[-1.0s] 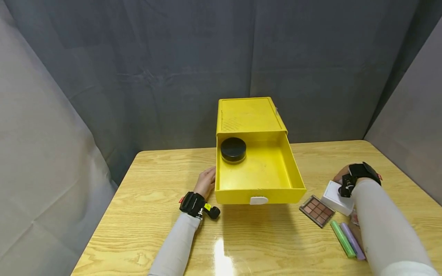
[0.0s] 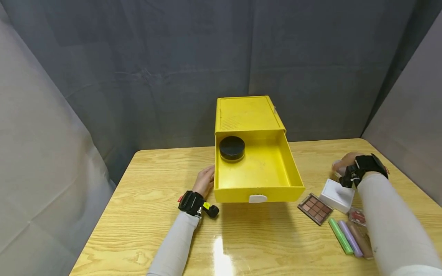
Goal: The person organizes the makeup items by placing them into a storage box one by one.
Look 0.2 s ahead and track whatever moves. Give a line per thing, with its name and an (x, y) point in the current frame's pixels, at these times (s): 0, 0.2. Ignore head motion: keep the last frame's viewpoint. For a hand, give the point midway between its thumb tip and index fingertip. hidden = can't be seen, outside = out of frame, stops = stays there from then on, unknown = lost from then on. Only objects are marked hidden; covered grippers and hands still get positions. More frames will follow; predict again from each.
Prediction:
round white compact: (341, 169) (340, 159)
right hand: (338, 168) (335, 156)

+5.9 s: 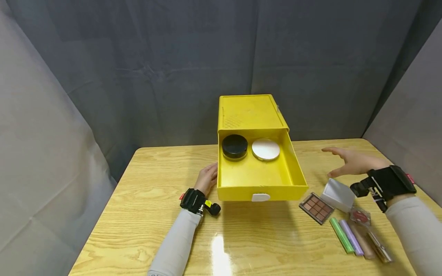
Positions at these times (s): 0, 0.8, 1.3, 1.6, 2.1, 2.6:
white square box: (338, 195) (335, 193) (335, 194) (335, 194) (336, 193) (341, 161)
right hand: (323, 163) (327, 190) (328, 194) (328, 195) (328, 193) (331, 161)

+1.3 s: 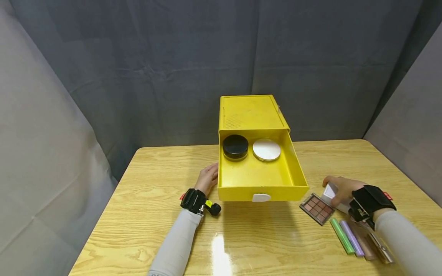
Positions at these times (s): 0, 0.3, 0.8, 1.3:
white square box: (336, 195) (336, 195) (337, 194) (342, 162)
right hand: (329, 195) (329, 195) (329, 193) (332, 162)

